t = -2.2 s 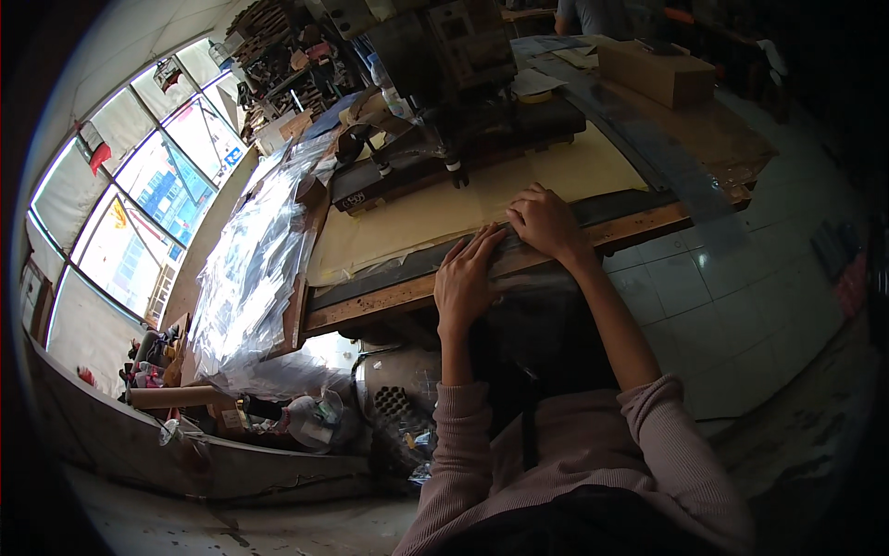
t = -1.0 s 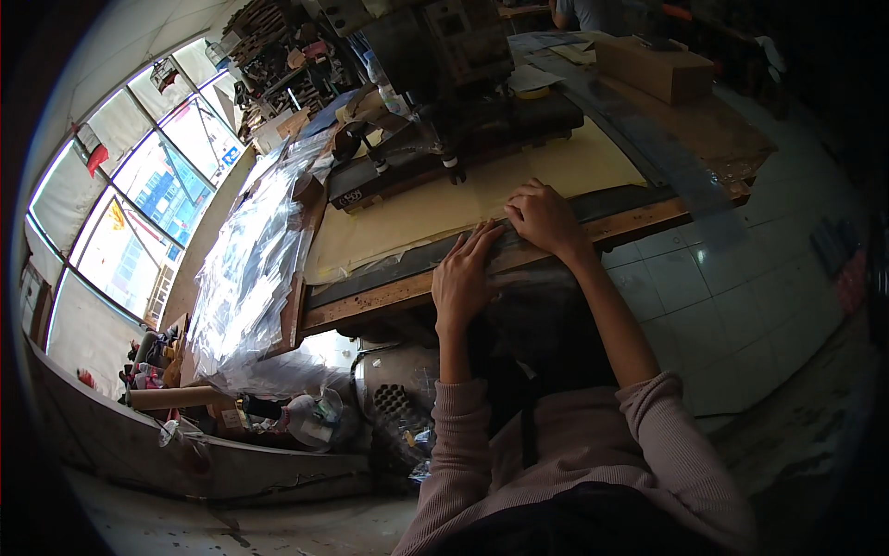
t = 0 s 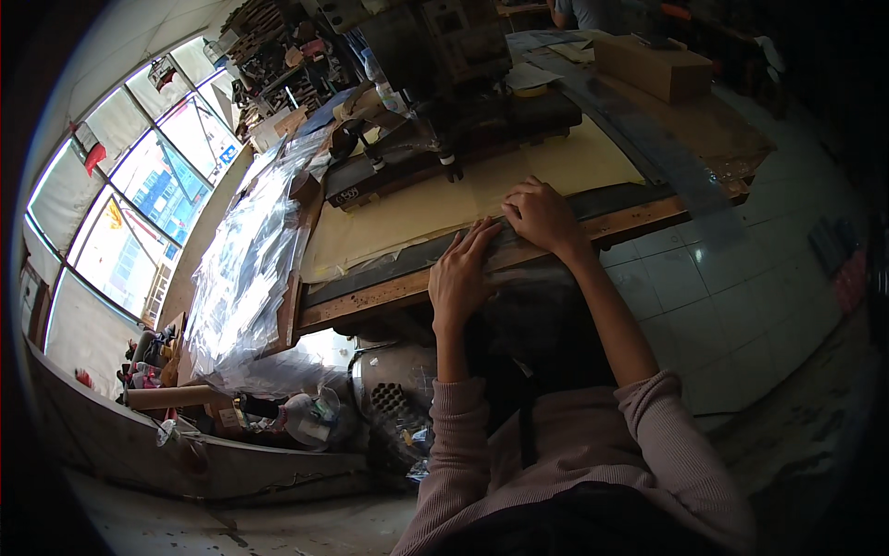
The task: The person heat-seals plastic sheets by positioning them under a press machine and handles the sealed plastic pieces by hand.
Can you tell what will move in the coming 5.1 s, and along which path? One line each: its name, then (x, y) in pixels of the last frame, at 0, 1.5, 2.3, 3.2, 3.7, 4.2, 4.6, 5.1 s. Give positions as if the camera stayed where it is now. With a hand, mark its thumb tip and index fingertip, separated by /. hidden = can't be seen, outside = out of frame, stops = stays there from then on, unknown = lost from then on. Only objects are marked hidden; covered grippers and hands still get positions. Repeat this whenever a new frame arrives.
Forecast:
bundle of clear plastic sheets: (522, 292) (502, 296) (522, 256) (519, 277) (516, 279) (517, 282) (519, 281) (537, 268)
left hand: (493, 273)/(498, 224) (490, 275)/(506, 254) (497, 244)/(517, 219) (483, 257)/(488, 239) (487, 253)/(492, 240) (478, 266)/(500, 245) (481, 268)/(504, 245) (494, 237)/(520, 220)
right hand: (508, 205)/(511, 206) (505, 165)/(503, 148) (501, 167)/(507, 147) (510, 165)/(511, 155) (511, 171)/(504, 158) (509, 170)/(503, 162) (504, 188)/(493, 181) (509, 188)/(490, 180)

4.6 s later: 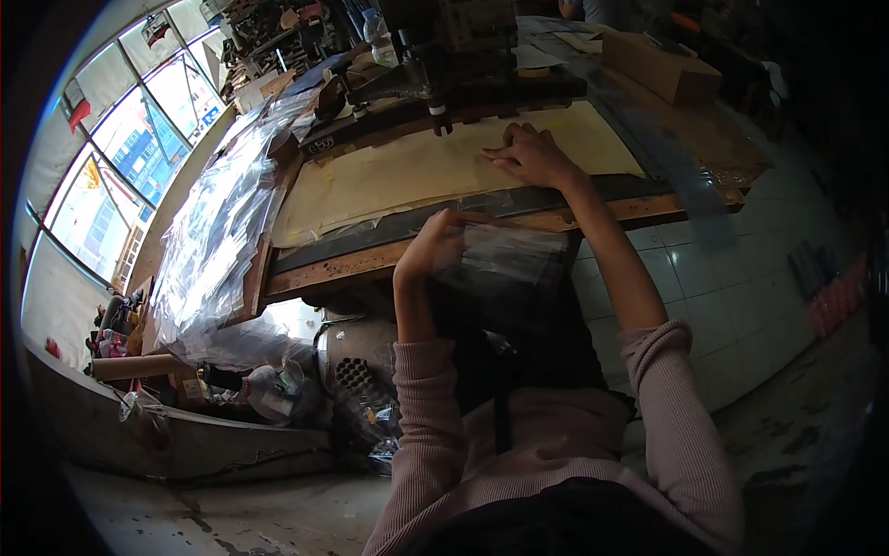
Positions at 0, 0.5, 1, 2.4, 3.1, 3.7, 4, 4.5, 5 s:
bundle of clear plastic sheets: (506, 260) (524, 249) (524, 252) (518, 249) stops
left hand: (467, 243)/(493, 221) (481, 212)/(511, 197) (492, 217)/(507, 201) (473, 231)/(503, 208) (474, 231)/(511, 207) stops
right hand: (496, 164)/(484, 155) (501, 164)/(481, 155) (534, 148)/(524, 138) (488, 180)/(510, 163) (493, 179)/(505, 149) stops

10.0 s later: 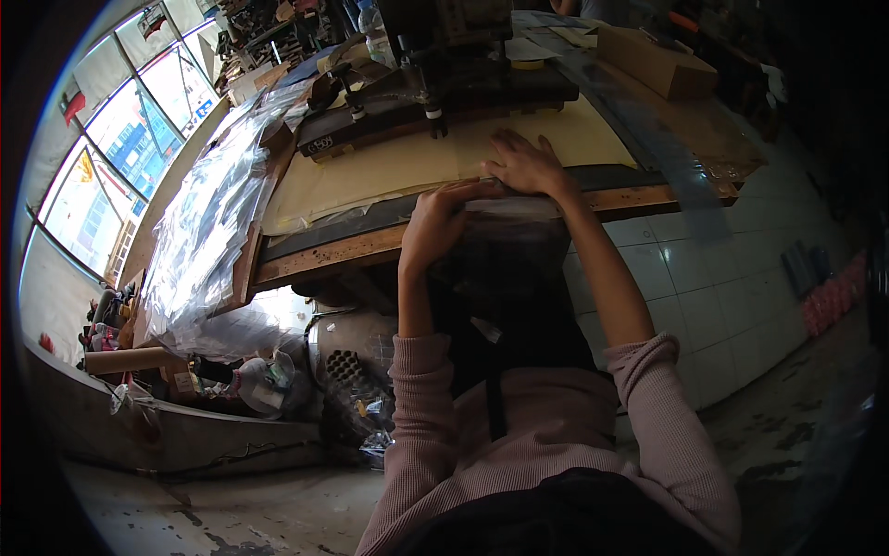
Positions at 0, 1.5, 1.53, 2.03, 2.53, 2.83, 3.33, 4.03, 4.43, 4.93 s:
clear plastic sleeve: hidden hidden hidden (485, 149) (485, 148) (486, 148) (485, 149) (489, 143) (488, 146) (492, 169)

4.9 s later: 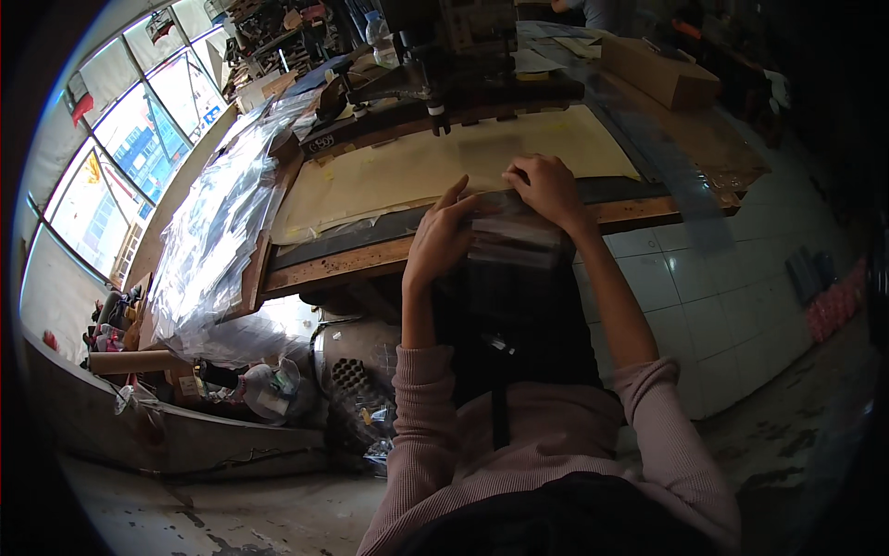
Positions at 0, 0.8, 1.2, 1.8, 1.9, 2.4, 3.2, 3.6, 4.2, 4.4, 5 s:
bundle of clear plastic sheets: (513, 253) (518, 274) (519, 273) (504, 262) (507, 269) (417, 340) (510, 280) (508, 245) (517, 273) (517, 276) (510, 284)
clear plastic sleeve: (497, 181) (515, 122) (530, 87) (509, 69) (504, 69) (487, 276) hidden hidden hidden hidden hidden
left hand: (462, 227)/(488, 203) (469, 252)/(501, 242) (472, 251)/(501, 238) (472, 243)/(475, 214) (480, 234)/(465, 193) (379, 285)/(386, 306) (482, 243)/(470, 221) (491, 220)/(467, 184) (498, 226)/(497, 225) (500, 230)/(498, 226) (499, 239)/(460, 206)
right hand: (504, 173)/(514, 178) (534, 108)/(531, 107) (549, 61)/(543, 74) outside/(526, 17) outside/(523, 13) (508, 207)/(480, 228) (537, 244)/(536, 187) (529, 233)/(520, 213) (583, 123)/(563, 114) (583, 126)/(564, 125) (545, 178)/(539, 169)

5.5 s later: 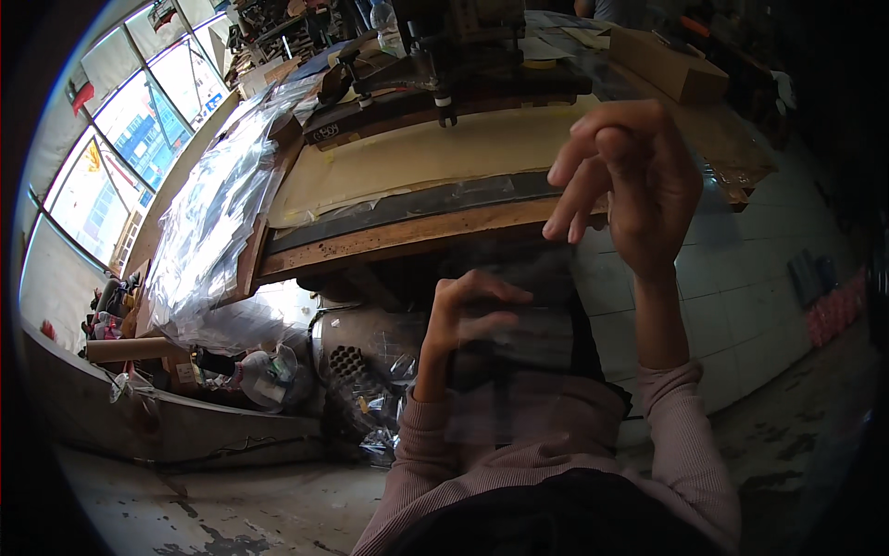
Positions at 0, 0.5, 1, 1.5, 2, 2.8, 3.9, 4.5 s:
bundle of clear plastic sheets: (511, 347) (528, 345) (533, 317) (531, 306) (529, 299) stops
clear plastic sleeve: (521, 229) (513, 138) (500, 151) hidden hidden (493, 145) hidden (496, 148)
left hand: (515, 316)/(500, 290) (523, 303)/(514, 275) (522, 267)/(522, 255) (516, 253)/(515, 240) (515, 243)/(517, 232) (511, 242)/(514, 233) stops
right hand: (612, 134)/(578, 127) (517, 72)/(522, 74) (473, 205)/(504, 169) unknown

